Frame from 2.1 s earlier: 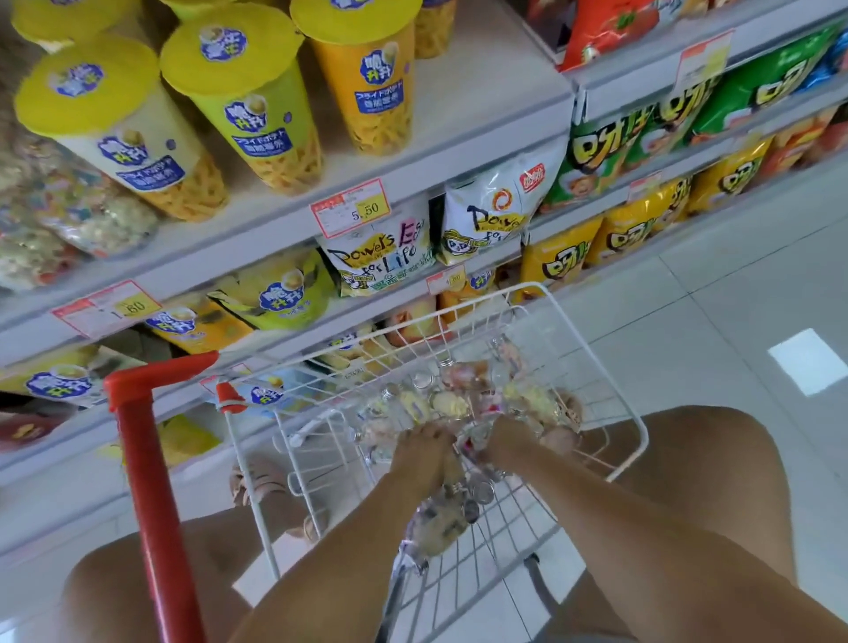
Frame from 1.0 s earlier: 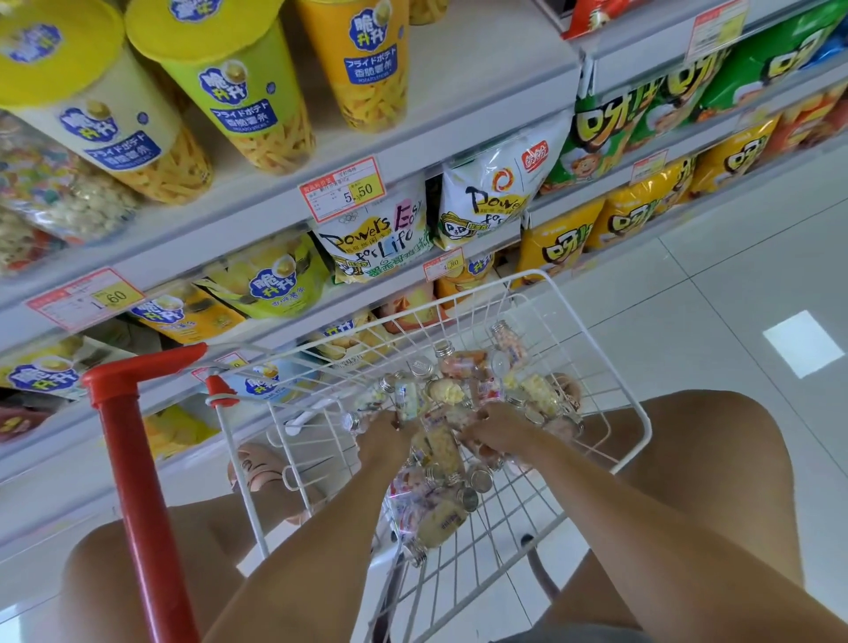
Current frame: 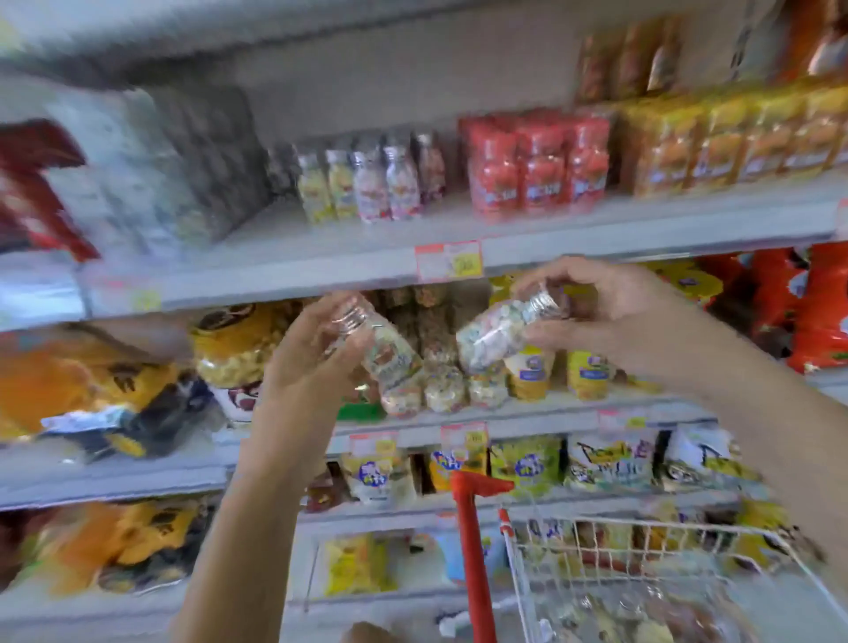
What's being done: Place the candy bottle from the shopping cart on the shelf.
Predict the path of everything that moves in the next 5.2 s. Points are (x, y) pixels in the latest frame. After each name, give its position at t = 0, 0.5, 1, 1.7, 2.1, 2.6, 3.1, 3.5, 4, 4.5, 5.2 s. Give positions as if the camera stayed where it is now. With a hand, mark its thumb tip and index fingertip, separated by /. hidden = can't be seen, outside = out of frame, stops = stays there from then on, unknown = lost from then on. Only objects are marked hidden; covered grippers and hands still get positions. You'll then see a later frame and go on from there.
pastel candy bottle: (378, 345) (186, 192) (215, 203) (221, 187) (236, 167) (253, 161) stops
pastel candy bottle: (504, 330) (257, 187) (274, 207) (272, 201) (292, 186) (293, 178) (296, 172) stops
left hand: (372, 339)/(368, 299) (195, 176)/(181, 149) (240, 214)/(225, 206) (234, 204)/(221, 199) (285, 209)/(286, 187) (280, 201)/(278, 199) (289, 207)/(298, 188) (279, 199)/(269, 182) (290, 202)/(288, 208) (297, 200)/(297, 187) (297, 202)/(296, 192)
right hand: (526, 341)/(507, 302) (242, 175)/(247, 152) (249, 207)/(265, 177) (225, 187)/(219, 164) (255, 173)/(261, 153) (279, 174)/(287, 149) (282, 169)/(291, 136) (274, 164)/(291, 130) (274, 172)/(273, 143) (276, 166)/(268, 144) (292, 164)/(296, 139)

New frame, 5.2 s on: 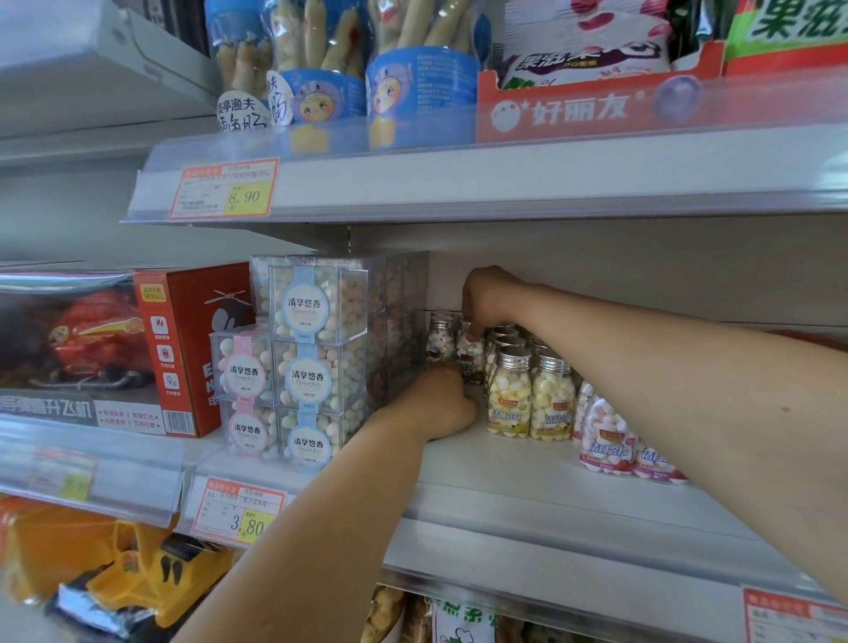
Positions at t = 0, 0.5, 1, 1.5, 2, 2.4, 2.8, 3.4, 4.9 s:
pastel candy bottle: (441, 339) (439, 341) (438, 341) (536, 396) hidden hidden hidden hidden hidden
left hand: (466, 391)/(461, 374) (466, 389)/(446, 353) (458, 388)/(447, 367) (724, 630)/outside outside outside outside outside (550, 473)/(513, 463)
right hand: (465, 341)/(472, 313) (430, 336)/(441, 307) (438, 310)/(454, 303) (694, 446)/(752, 506) outside outside outside outside outside

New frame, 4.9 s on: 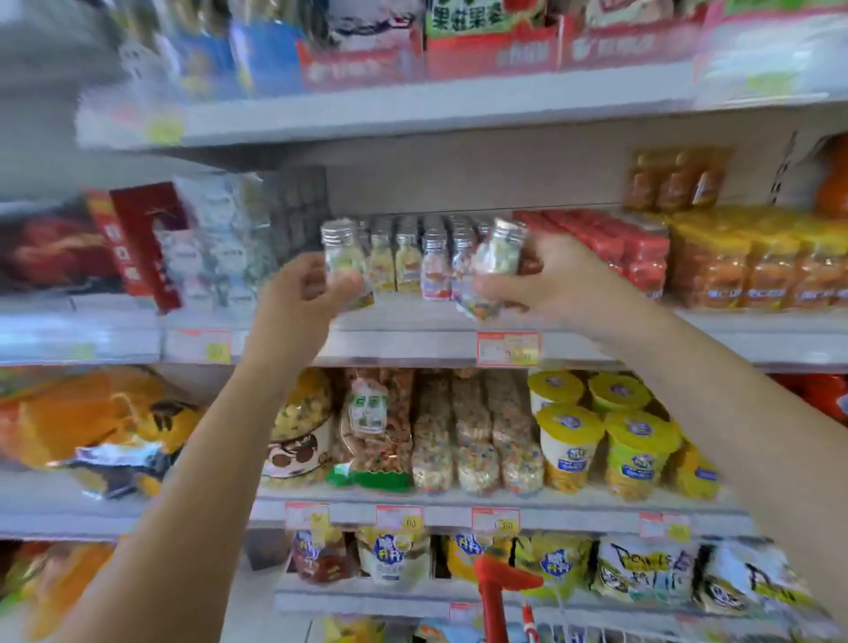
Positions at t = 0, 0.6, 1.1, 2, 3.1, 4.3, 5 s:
pastel candy bottle: (346, 265) (319, 273) (330, 249) (334, 237) (391, 281) stops
pastel candy bottle: (490, 269) (349, 272) (355, 258) (361, 252) (407, 276) stops
left hand: (357, 272)/(347, 275) (313, 277)/(303, 268) (318, 258)/(316, 253) (330, 258)/(332, 248) (634, 610)/(621, 606) outside outside
right hand: (468, 286)/(475, 267) (336, 257)/(336, 243) (341, 250)/(342, 225) (351, 241)/(351, 219) (645, 557)/(684, 573) outside outside

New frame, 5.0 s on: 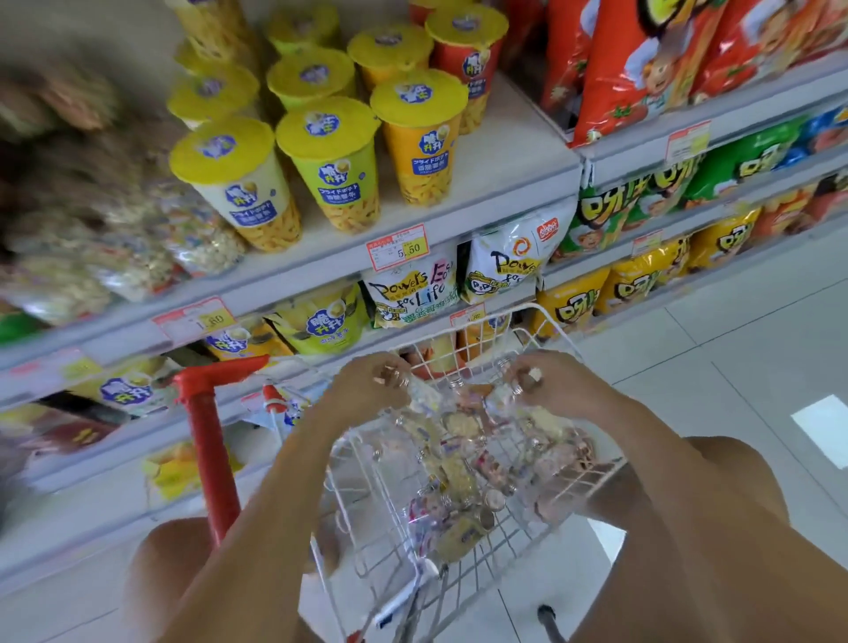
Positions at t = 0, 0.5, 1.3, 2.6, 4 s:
pastel candy bottle: (415, 390) (79, 338) hidden outside outside
pastel candy bottle: (511, 390) (242, 260) hidden outside outside
left hand: (411, 404)/(415, 377) (22, 316)/(46, 248) unknown
right hand: (523, 395)/(512, 386) (302, 277)/(280, 217) unknown

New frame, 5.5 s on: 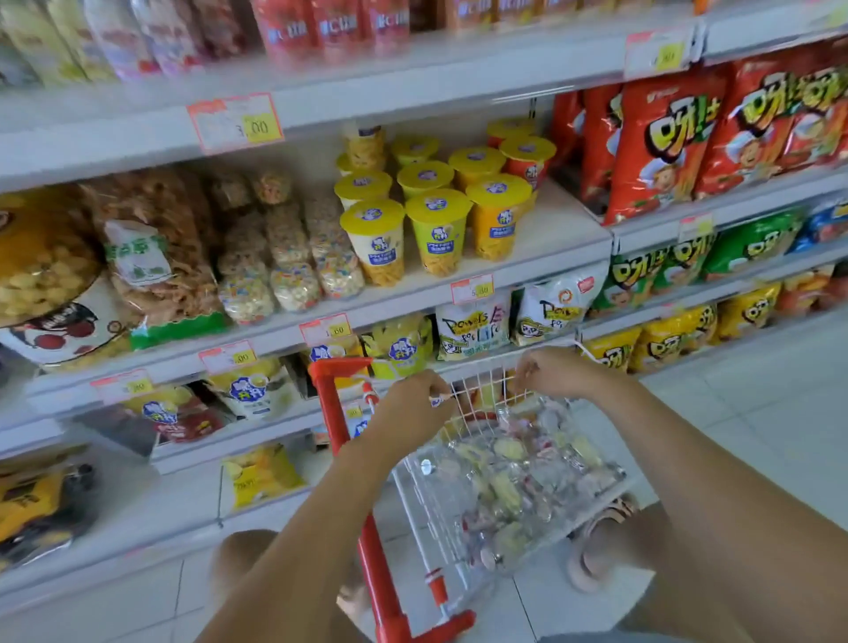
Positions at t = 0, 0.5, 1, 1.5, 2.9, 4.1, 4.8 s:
yellow candy bottle: hidden hidden (465, 444) (464, 424) outside (27, 45) (15, 26)
yellow candy bottle: hidden hidden (500, 447) (510, 422) outside (72, 38) (72, 35)
left hand: (452, 398)/(449, 393) (471, 458)/(467, 464) (483, 443)/(476, 467) (478, 422)/(481, 430) outside/(22, 63) (45, 68)/outside (97, 114)/(108, 197)
right hand: (506, 385)/(521, 388) (523, 457)/(524, 436) (509, 451)/(509, 435) (513, 430)/(505, 421) outside (22, 12)/outside (76, 53)/(112, 45)

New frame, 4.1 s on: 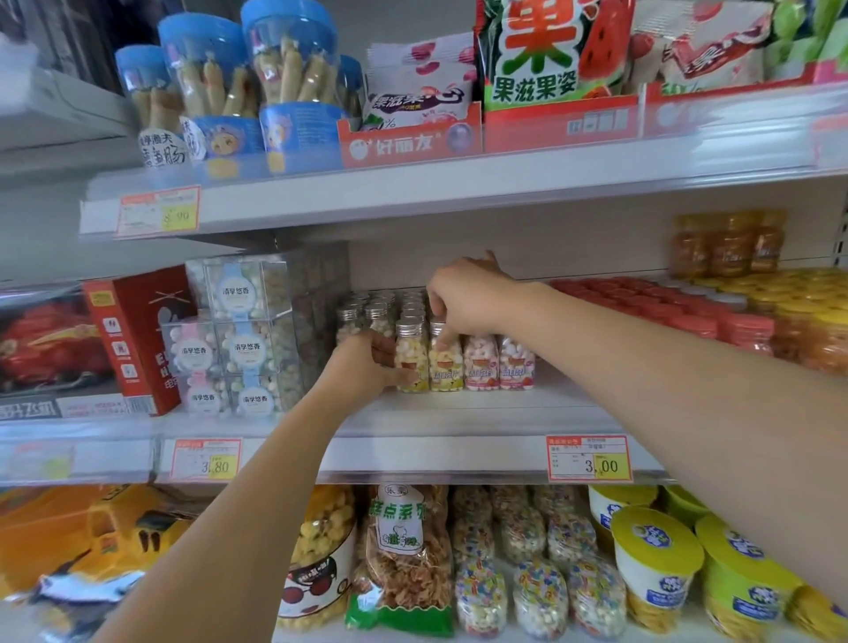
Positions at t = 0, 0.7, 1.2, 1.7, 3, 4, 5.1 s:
yellow candy bottle: hidden hidden hidden hidden outside (406, 372) (409, 371)
yellow candy bottle: hidden hidden hidden hidden outside (470, 370) (447, 369)
left hand: (419, 376)/(395, 350) (533, 482)/(497, 546) outside outside outside (427, 367)/(383, 361) (417, 397)/(395, 373)
right hand: (431, 347)/(442, 317) (534, 432)/(574, 434) outside outside outside (491, 337)/(458, 352) (442, 385)/(471, 362)

